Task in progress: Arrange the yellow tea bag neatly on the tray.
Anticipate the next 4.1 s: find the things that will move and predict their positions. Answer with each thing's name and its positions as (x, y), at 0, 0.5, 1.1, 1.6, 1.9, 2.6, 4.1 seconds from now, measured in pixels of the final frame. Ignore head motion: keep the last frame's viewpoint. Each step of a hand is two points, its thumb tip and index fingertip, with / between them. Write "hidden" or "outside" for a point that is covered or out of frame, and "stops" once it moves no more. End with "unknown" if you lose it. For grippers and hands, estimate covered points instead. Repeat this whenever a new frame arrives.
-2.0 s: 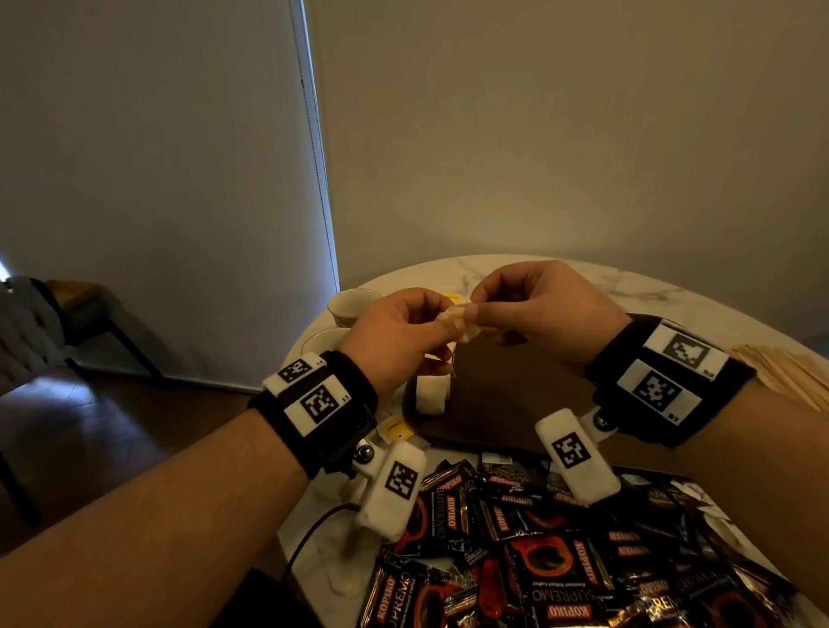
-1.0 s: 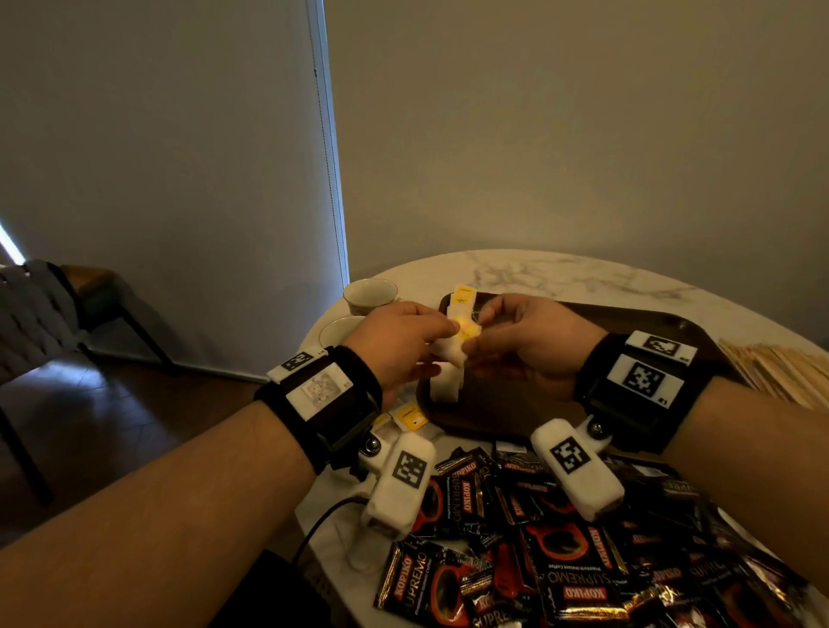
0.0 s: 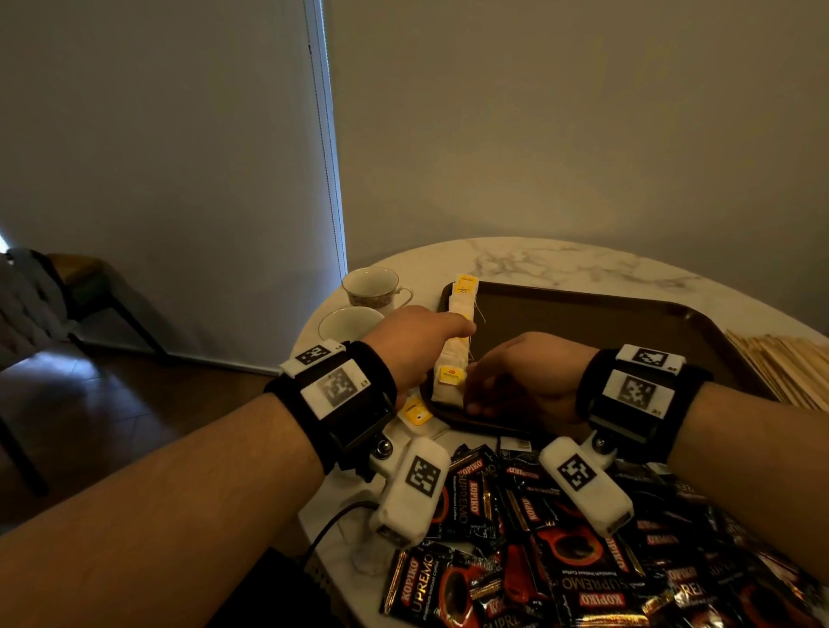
bunch of white tea bags: hidden hidden hidden hidden hidden (352, 460) (456, 313)
left hand: (473, 322)/(464, 328) (486, 311)/(477, 320) (484, 286)/(470, 297) (483, 270)/(474, 283) (468, 255)/(473, 262) (326, 521)/(311, 484) (476, 299)/(500, 285)
right hand: (476, 377)/(466, 381) (486, 352)/(473, 359) (498, 315)/(487, 323) (491, 295)/(480, 298) (479, 279)/(472, 276) (361, 548)/(330, 419) (456, 325)/(436, 275)

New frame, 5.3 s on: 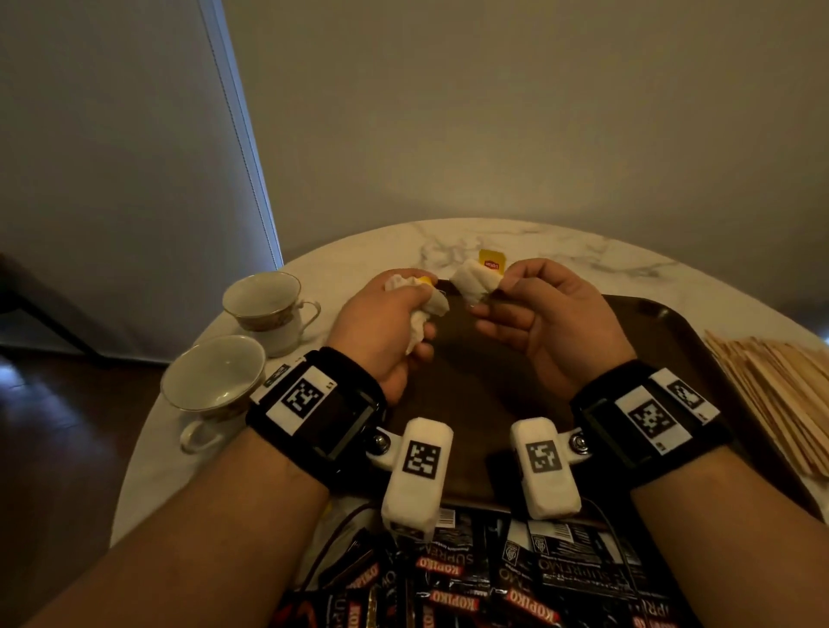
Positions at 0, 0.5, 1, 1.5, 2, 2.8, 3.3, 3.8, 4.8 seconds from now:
bunch of white tea bags: (417, 304) (428, 307) (414, 292) (360, 274) (343, 267) (397, 300) (391, 296) (369, 275) (369, 272)
white tea bag with yellow tag: (478, 277) (479, 302) (479, 286) (453, 271) (402, 272) hidden hidden hidden hidden
white tea bag with yellow tag: hidden hidden hidden hidden hidden (407, 278) (422, 269) (415, 271) (431, 258)
left hand: (427, 289)/(436, 279) (465, 296)/(452, 294) (460, 290)/(449, 292) (381, 264)/(384, 265) (370, 257)/(369, 250) (401, 289)/(415, 275) (402, 269)/(406, 270) (411, 272)/(406, 268) (402, 246)/(401, 260)
right hand: (505, 280)/(505, 277) (498, 279)/(494, 272) (490, 283)/(484, 281) (466, 283)/(477, 269) (412, 279)/(412, 274) (423, 258)/(414, 270) (435, 264)/(436, 251) (438, 264)/(421, 246) (438, 252)/(434, 247)

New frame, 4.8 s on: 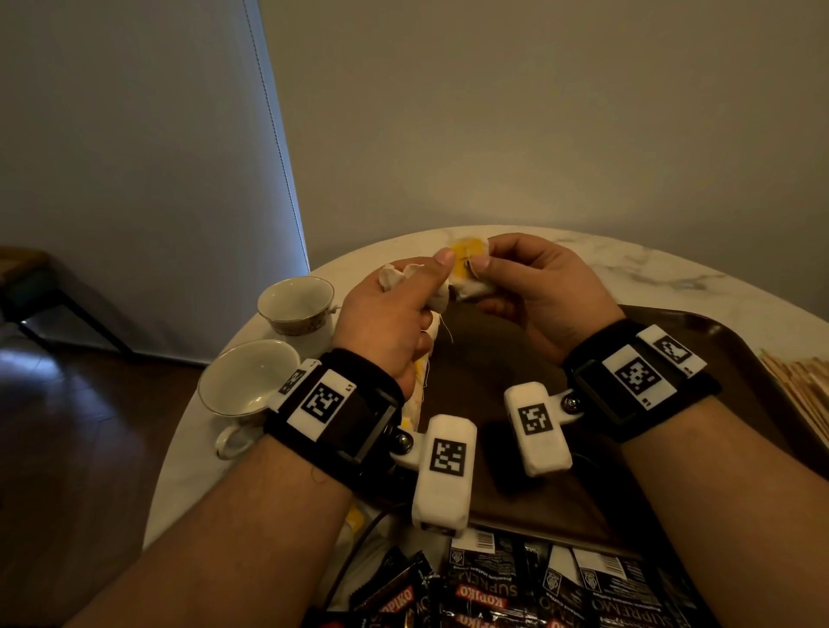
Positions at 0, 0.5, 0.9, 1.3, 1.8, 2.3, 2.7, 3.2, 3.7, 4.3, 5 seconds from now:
bunch of white tea bags: (405, 278) (368, 266) (367, 267) (395, 282) (435, 311) (404, 290) (419, 290) (405, 284) (362, 265) (362, 262) (411, 305)
white tea bag with yellow tag: (469, 265) (449, 275) (426, 311) hidden hidden hidden hidden hidden (423, 306) stops
white tea bag: hidden hidden hidden hidden hidden (475, 286) (482, 308) (460, 299) (459, 305) (422, 328) hidden
left hand: (442, 253)/(439, 266) (400, 246)/(401, 266) (399, 246)/(401, 262) (407, 266)/(411, 275) (426, 302)/(440, 282) (435, 264)/(433, 284) (464, 288)/(458, 291) (453, 279)/(443, 284) (395, 252)/(397, 253) (395, 249)/(388, 248) (412, 280)/(423, 273)
right hand: (479, 260)/(473, 254) (466, 283)/(465, 274) (442, 313)/(441, 315) (440, 310)/(441, 318) (467, 291)/(462, 310) (484, 299)/(489, 289) (477, 297)/(474, 287) (472, 300)/(469, 297) (470, 320)/(475, 310) (431, 339)/(430, 331) (457, 306)/(449, 309)

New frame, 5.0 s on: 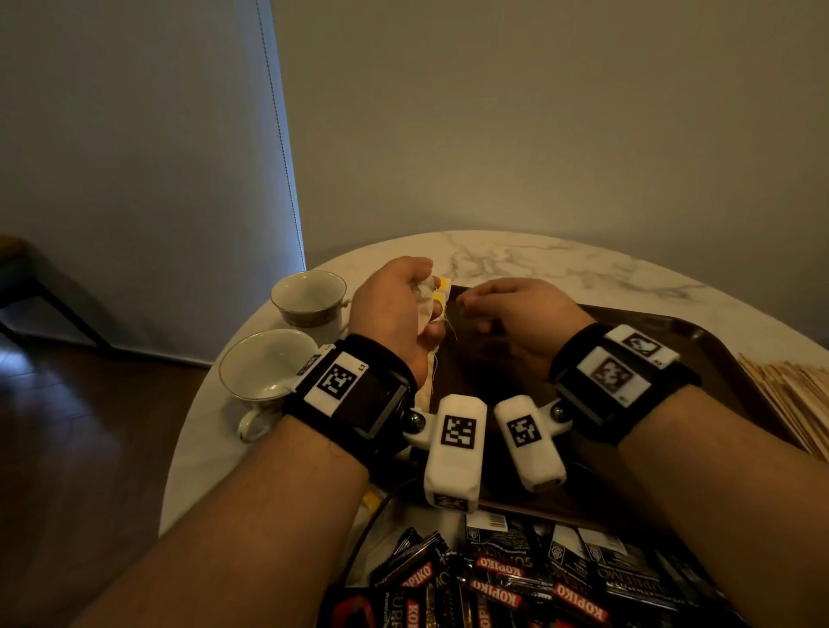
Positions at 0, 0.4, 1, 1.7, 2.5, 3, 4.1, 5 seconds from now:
bunch of white tea bags: (424, 300) (445, 302) (420, 283) (416, 275) (397, 263) (359, 242) hidden hidden
white tea bag: hidden (452, 326) (479, 296) (492, 291) (461, 293) (424, 334) hidden hidden
left hand: (426, 277)/(435, 270) (455, 281)/(466, 285) (464, 294)/(457, 279) (471, 267)/(460, 279) (439, 262)/(440, 263) (396, 253)/(400, 238) (473, 312)/(475, 271) (462, 274)/(461, 281)
right hand: (466, 304)/(458, 306) (456, 318)/(458, 320) (497, 273)/(469, 285) (502, 271)/(494, 275) (479, 308)/(477, 297) (442, 352)/(439, 338) (499, 304)/(483, 297) (503, 318)/(508, 302)

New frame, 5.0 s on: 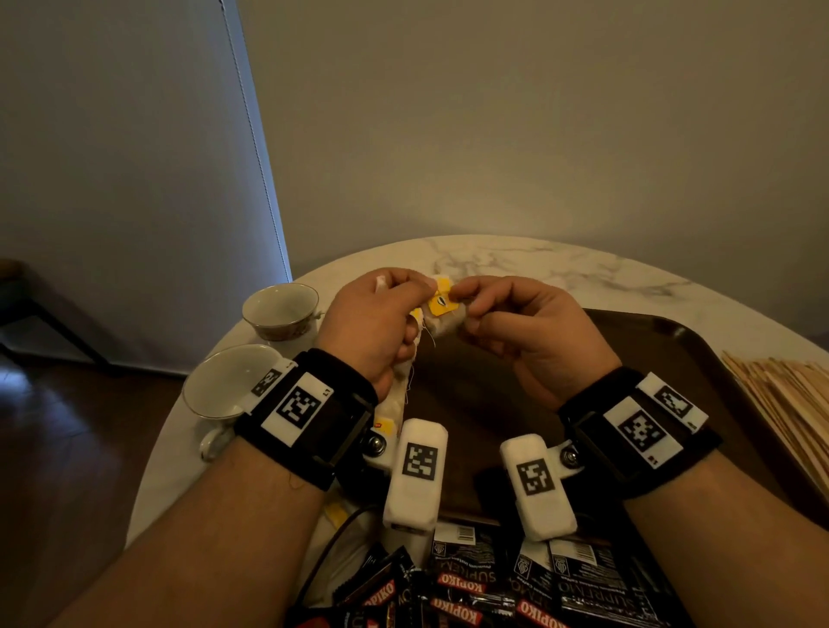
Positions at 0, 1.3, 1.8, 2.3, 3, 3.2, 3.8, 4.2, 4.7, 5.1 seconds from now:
white tea bag with yellow tag: (442, 308) (419, 350) (381, 382) hidden hidden hidden (383, 384) stops
white tea bag: (382, 281) (320, 242) (305, 258) (408, 299) (445, 293) (415, 306) (376, 427) stops
left hand: (430, 282)/(428, 289) (346, 292)/(343, 261) (321, 317)/(324, 284) (425, 331)/(431, 317) (446, 310)/(440, 325) (416, 321)/(410, 326) (376, 343)/(361, 349) (395, 371)/(374, 373) (400, 362)/(374, 364) (396, 316)/(373, 325)
right hand: (471, 324)/(474, 309) (436, 354)/(442, 331) (400, 387)/(407, 373) (453, 287)/(447, 307) (460, 316)/(459, 289) (423, 340)/(431, 298) (388, 469)/(393, 447) (390, 438)/(395, 439) (415, 421)/(403, 421) (421, 394)/(406, 396)

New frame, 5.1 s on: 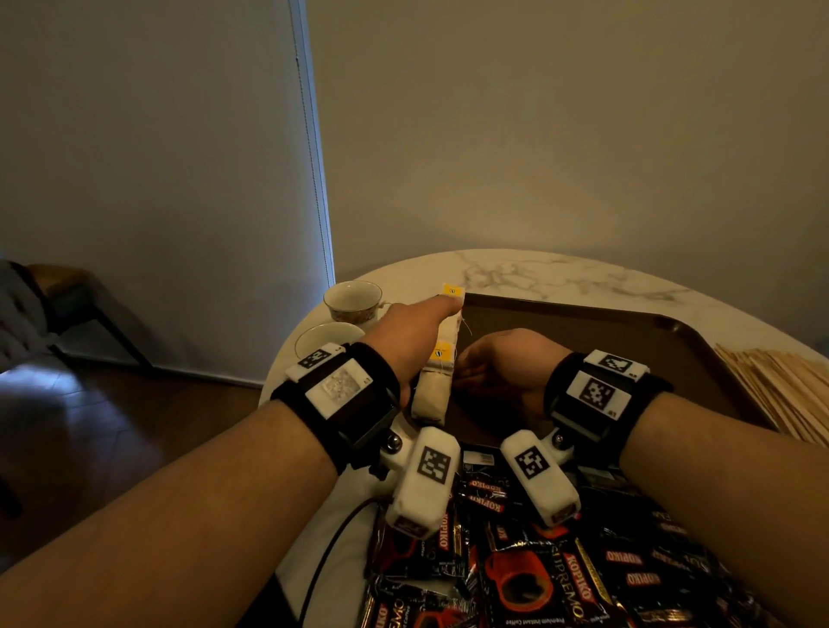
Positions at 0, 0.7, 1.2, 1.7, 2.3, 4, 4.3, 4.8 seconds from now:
white tea bag with yellow tag: hidden hidden (398, 477) (441, 363) (496, 311) (506, 338) stops
white tea bag: hidden (388, 468) (374, 464) (414, 359) (433, 311) (444, 324) hidden hidden
left hand: (456, 296)/(432, 308) (381, 478)/(374, 443) (376, 459)/(375, 441) (419, 372)/(421, 343) (436, 300)/(434, 286) (439, 294)/(445, 298) (460, 338)/(443, 325) (458, 333)/(435, 320)
right hand: (468, 363)/(454, 366) (401, 463)/(418, 448) (395, 450)/(385, 448) (445, 385)/(438, 379) (498, 311)/(497, 305) (507, 337)/(503, 333) stops

